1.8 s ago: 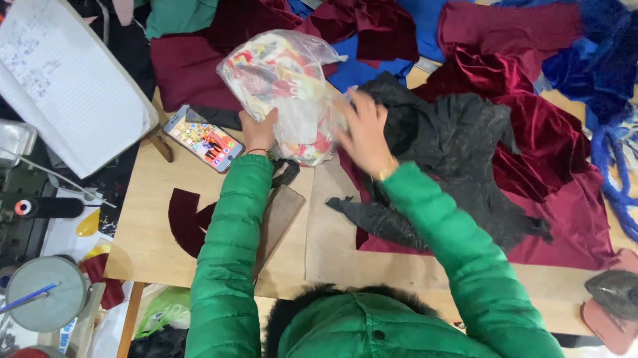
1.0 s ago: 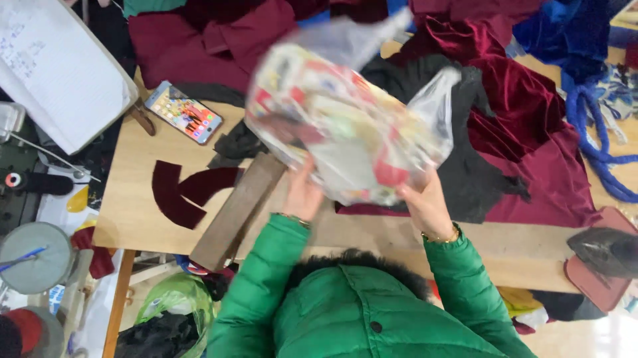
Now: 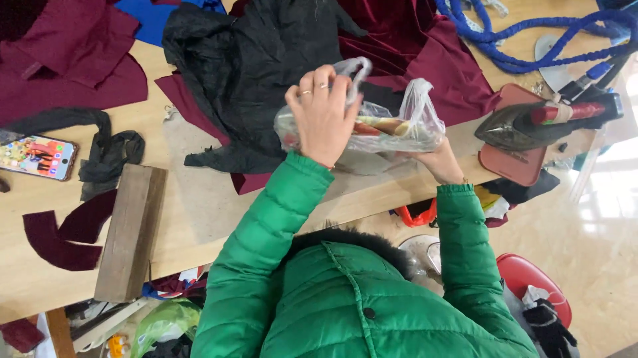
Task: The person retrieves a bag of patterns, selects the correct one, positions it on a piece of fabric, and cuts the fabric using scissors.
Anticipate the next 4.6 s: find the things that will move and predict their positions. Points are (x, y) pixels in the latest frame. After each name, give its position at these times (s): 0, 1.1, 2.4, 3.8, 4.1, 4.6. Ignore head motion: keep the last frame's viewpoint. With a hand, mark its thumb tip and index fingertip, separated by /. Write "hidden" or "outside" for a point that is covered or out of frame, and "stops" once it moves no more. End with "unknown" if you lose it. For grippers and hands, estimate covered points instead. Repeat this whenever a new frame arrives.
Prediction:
clear plastic bag of patterns: (369, 127) (359, 149) (357, 145) (362, 145) (360, 151) (362, 146)
left hand: (357, 94)/(345, 88) (322, 177)/(313, 136) (325, 173)/(312, 134) (331, 181)/(321, 146) (326, 180)/(315, 145) (315, 175)/(309, 143)
right hand: (401, 153)/(404, 128) (371, 183)/(375, 138) (371, 160)/(377, 146) (345, 189)/(347, 151) (366, 158)/(356, 146) (362, 159)/(363, 149)

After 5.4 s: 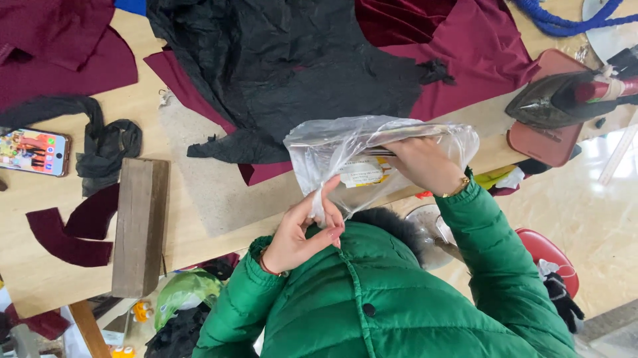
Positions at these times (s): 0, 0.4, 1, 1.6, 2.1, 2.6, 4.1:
clear plastic bag of patterns: (377, 154) (376, 131) (377, 128) (378, 129) (375, 122) (376, 123) (363, 131)
stack of cardboard pocket patterns: (367, 164) (374, 140) (379, 137) (382, 138) (382, 139) (379, 139) (479, 115)
left hand: (342, 231)/(336, 180) (347, 209)/(343, 165) (350, 194)/(344, 151) (357, 188)/(350, 145) (347, 158)/(335, 148) (333, 160)/(326, 150) (333, 191)/(329, 173)
right hand: (386, 159)/(379, 147) (381, 127)/(380, 118) (375, 154)/(380, 157) (389, 148)/(399, 149) (393, 158)/(395, 150) (402, 157)/(401, 153) (467, 126)/(483, 105)

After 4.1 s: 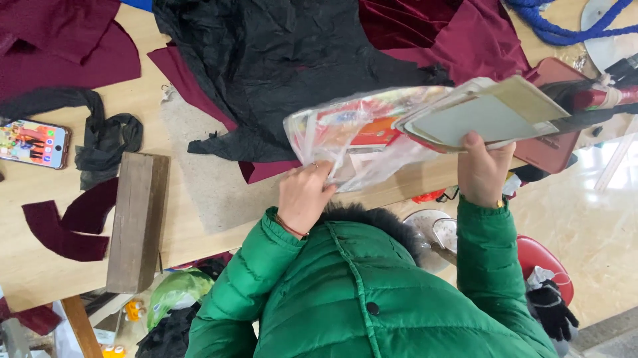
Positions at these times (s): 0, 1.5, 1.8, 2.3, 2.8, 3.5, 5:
clear plastic bag of patterns: (364, 132) (371, 114) (375, 126) (375, 113) (368, 110) outside outside
stack of cardboard pocket patterns: (480, 115) (389, 144) (367, 150) (354, 145) (472, 68) (449, 92) (468, 36)
stained cream pocket pattern: hidden hidden hidden hidden hidden (466, 82) (478, 26)
plain tan cardboard pocket pattern: hidden hidden hidden hidden hidden (487, 99) (523, 17)
left hand: (333, 191)/(329, 173) (327, 159)/(329, 149) (330, 169)/(324, 161) (338, 159)/(328, 152) (357, 84)/(361, 46) outside (450, 47)/(434, 43)
right hand: (467, 129)/(484, 108) (397, 153)/(395, 139) (391, 157)/(379, 145) (357, 160)/(355, 140) (467, 77)/(493, 58) (468, 86)/(437, 82) (506, 34)/(515, 27)

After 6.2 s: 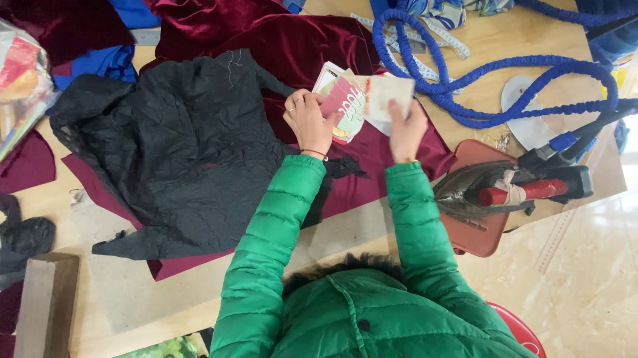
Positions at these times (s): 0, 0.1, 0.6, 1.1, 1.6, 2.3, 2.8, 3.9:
stained cream pocket pattern: (390, 98) (413, 94) (388, 114) (347, 158) hidden hidden hidden (340, 194)
pink and green pattern printed 2004: (344, 107) (344, 106) (348, 119) (344, 156) (302, 152) (310, 149) (339, 175) (349, 170)
tan pattern with barcode and green lettering: hidden hidden (349, 94) (349, 94) (346, 103) (359, 109) (372, 188) hidden
left hand: (337, 116)/(319, 102) (331, 110)/(318, 105) (340, 113)/(337, 107) (361, 166)/(347, 152) (299, 151)/(298, 142) (310, 157)/(298, 144) (340, 176)/(343, 162) (335, 180)/(337, 171)
right hand: (387, 101)/(394, 99) (413, 98)/(415, 95) (389, 112)/(392, 115) (362, 174)/(363, 159) (351, 112)/(366, 92) (378, 81)/(375, 80) (364, 166)/(365, 155) (402, 118)/(419, 107)

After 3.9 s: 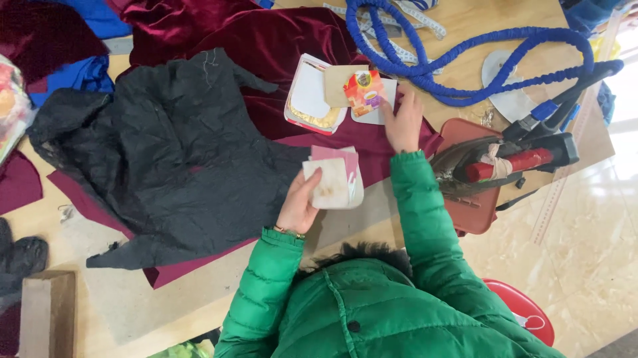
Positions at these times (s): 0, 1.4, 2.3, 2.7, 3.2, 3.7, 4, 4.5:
stained cream pocket pattern: (327, 183) (310, 165) (308, 167) (304, 159) (309, 168) (316, 177) (309, 181) (300, 179)
pink and green pattern printed 2004: (334, 159) (300, 145) hidden hidden (302, 146) (298, 148) (286, 151) (273, 146)
orange printed pattern with gray back: (365, 91) (315, 129) (310, 140) (310, 140) (310, 140) (310, 140) (310, 140) (323, 136)
pale gray rounded pocket pattern: (378, 105) (340, 147) (284, 154) (276, 148) (287, 156) (299, 164) (286, 171) (271, 165)
plain tan cardboard pocket pattern: (341, 86) (341, 86) (341, 86) (343, 83) (320, 177) (344, 158) (322, 167) hidden
left hand: (320, 169)/(322, 161) (299, 146)/(304, 146) (291, 156)/(284, 141) (284, 153)/(283, 142) (293, 158)/(296, 147) (291, 155)/(298, 148) (283, 159)/(281, 149) (274, 165)/(252, 149)
right hand: (383, 102)/(398, 89) (368, 113)/(376, 111) (347, 119)/(346, 94) (369, 92)/(357, 82) (334, 149)/(324, 161) (355, 131)/(348, 142) (330, 150)/(312, 131) (328, 148)/(343, 104)

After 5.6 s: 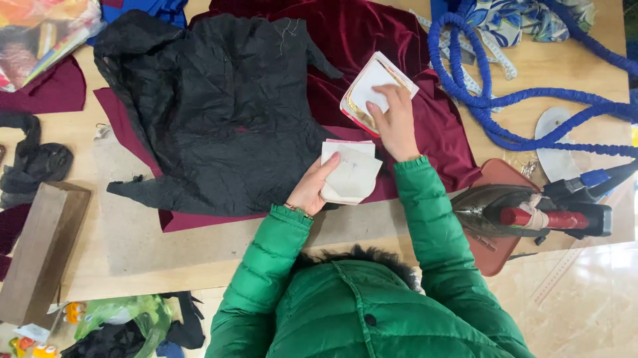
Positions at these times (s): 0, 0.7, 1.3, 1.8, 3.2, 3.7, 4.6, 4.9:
orange printed pattern with gray back: (352, 176) (336, 147) hidden hidden hidden hidden hidden hidden
plain white pocket pattern: (376, 87) (402, 106) (326, 139) (314, 138) (332, 147) (297, 136) (308, 140) (320, 145)
gold printed pattern with white back: (361, 110) (361, 110) (361, 110) (378, 91) (448, 87) (320, 94) (331, 98) (345, 101)
red and white floral pattern: hidden hidden hidden hidden (366, 89) (378, 93) (409, 91) (365, 95)
left hand: (342, 154)/(344, 149) (318, 142)/(319, 136) (309, 134)/(308, 124) (296, 133)/(294, 124) (312, 134)/(317, 126) (276, 132)/(280, 121) (288, 134)/(295, 126) (301, 137)/(306, 128)
right hand: (367, 103)/(373, 86) (428, 114)/(427, 110) (364, 141)/(367, 132) (361, 129)/(376, 95) (394, 125)/(391, 129) (358, 122)/(391, 84) (422, 111)/(419, 107) (379, 135)/(373, 109)

